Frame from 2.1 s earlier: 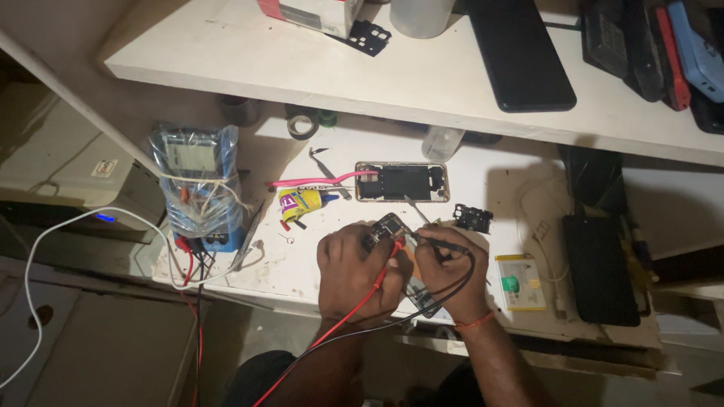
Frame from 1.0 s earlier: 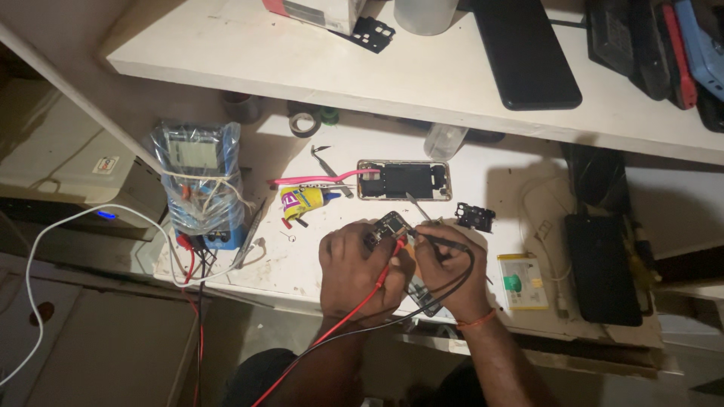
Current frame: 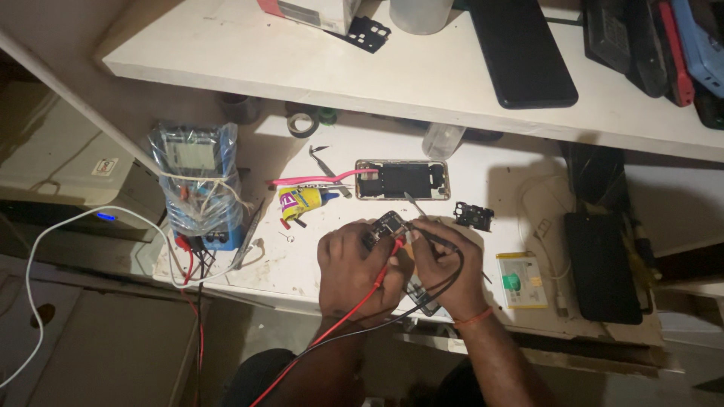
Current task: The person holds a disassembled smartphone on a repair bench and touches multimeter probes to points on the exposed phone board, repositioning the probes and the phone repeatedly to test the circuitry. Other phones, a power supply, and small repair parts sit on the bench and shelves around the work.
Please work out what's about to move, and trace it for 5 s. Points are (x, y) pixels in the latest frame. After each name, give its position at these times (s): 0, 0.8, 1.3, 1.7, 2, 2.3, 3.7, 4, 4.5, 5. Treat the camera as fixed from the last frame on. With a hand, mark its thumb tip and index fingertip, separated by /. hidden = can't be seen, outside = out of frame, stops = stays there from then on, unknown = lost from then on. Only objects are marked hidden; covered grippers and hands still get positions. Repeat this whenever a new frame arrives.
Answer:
red multimeter probe: (387, 263) (387, 263) (387, 264) (387, 263) (387, 264) (387, 263) (387, 262) (386, 262) (382, 260) (331, 250)
left hand: (395, 264)/(391, 237) (395, 267)/(388, 240) (398, 262)/(390, 240) (396, 264)/(390, 238) (396, 266)/(391, 238) (395, 264)/(390, 238) (393, 261)/(388, 237) (394, 263)/(388, 237) (391, 258)/(388, 235) (339, 238)/(342, 244)

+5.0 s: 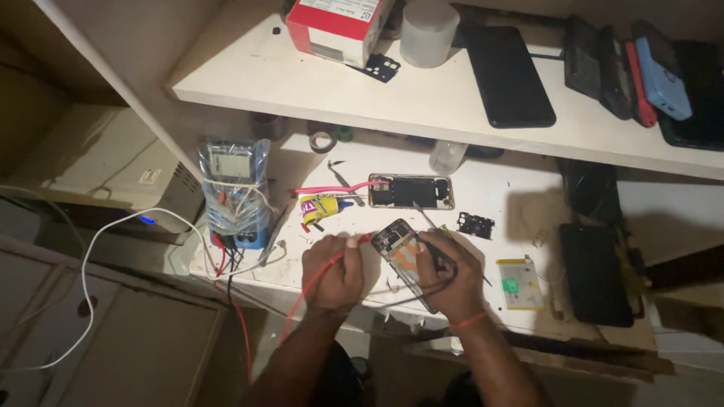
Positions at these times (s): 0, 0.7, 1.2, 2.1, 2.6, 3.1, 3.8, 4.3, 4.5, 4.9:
red multimeter probe: (345, 252) (358, 261) (364, 260) (362, 252) (355, 266) (360, 268) (368, 280) (373, 278) stops
black multimeter probe: (438, 252) (441, 258) (442, 251) (454, 248) (449, 258) (453, 257) (461, 253) (482, 246) (438, 264) (459, 264)
left hand: (353, 240)/(355, 247) (365, 258)/(360, 264) (380, 253)/(370, 254) (372, 247)/(365, 252) (364, 263)/(356, 267) (370, 267)/(358, 268) (382, 271)/(370, 263) (389, 263)/(375, 261) (388, 263)/(373, 261) (392, 272)/(379, 270)
right hand: (421, 248)/(423, 234) (427, 240)/(425, 224) (429, 239)/(426, 223) (442, 241)/(443, 227) (435, 250)/(431, 239) (441, 249)/(432, 237) (445, 239)/(437, 233) (470, 241)/(456, 244) (418, 263)/(405, 269) (114, 394)/(134, 372)

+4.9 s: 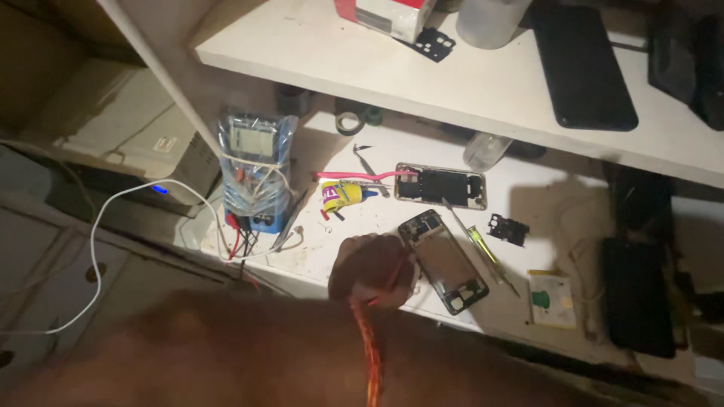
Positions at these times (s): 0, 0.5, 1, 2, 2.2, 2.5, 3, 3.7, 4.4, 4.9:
black multimeter probe: (489, 271) (521, 274) (514, 256) (498, 261) (491, 261) (475, 259) (468, 261) (456, 265) (446, 271) (448, 268)
left hand: (412, 270)/(398, 266) (411, 258)/(396, 261) (412, 260)/(399, 258) (410, 262)/(396, 261) (409, 263)/(395, 264) (409, 262)/(397, 259) (408, 261)/(397, 259) (408, 260)/(399, 260) (412, 255)/(396, 262) (408, 257)/(396, 249)
right hand: outside/(136, 377) (499, 247)/(509, 256) (531, 253)/(505, 245) (489, 249)/(473, 240) (479, 253)/(469, 242) (458, 259)/(455, 247) (447, 260)/(444, 248) (440, 265)/(442, 249) stops

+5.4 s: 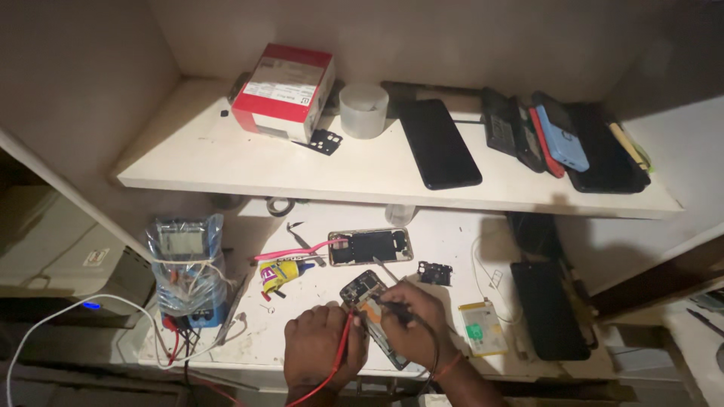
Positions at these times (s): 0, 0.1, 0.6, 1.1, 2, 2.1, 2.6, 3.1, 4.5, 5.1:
red multimeter probe: (343, 341) (344, 340) (345, 339) (345, 339) (334, 343) (333, 344) (338, 338) (342, 325) (340, 339) (342, 335)
black multimeter probe: (398, 310) (400, 308) (424, 309) (408, 322) (399, 308) (399, 308) (401, 314) (403, 309) (402, 315) (403, 316)
right hand: (386, 310)/(385, 301) (388, 308)/(385, 299) (406, 309)/(404, 301) (392, 319)/(391, 318) (391, 308)/(389, 297) (391, 308)/(390, 297) (390, 312)/(391, 304) (392, 307)/(393, 298) (388, 315)/(388, 304) (389, 316)/(392, 303)

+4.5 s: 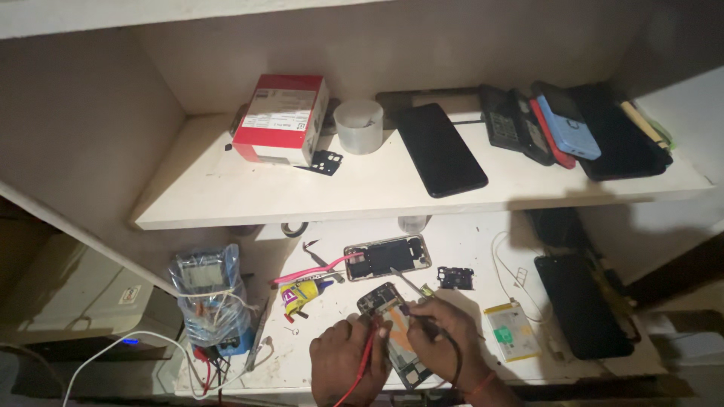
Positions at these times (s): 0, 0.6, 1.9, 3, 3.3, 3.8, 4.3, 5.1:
red multimeter probe: (366, 354) (368, 350) (364, 350) (368, 348) (369, 348) (371, 347) (382, 352) (368, 357)
left hand: (381, 331)/(364, 321) (380, 329)/(372, 328) (373, 329)/(359, 327) (378, 332)/(367, 328) (378, 333)/(366, 326) (384, 337)/(367, 339) (397, 350)/(373, 341) (381, 357)/(370, 348)

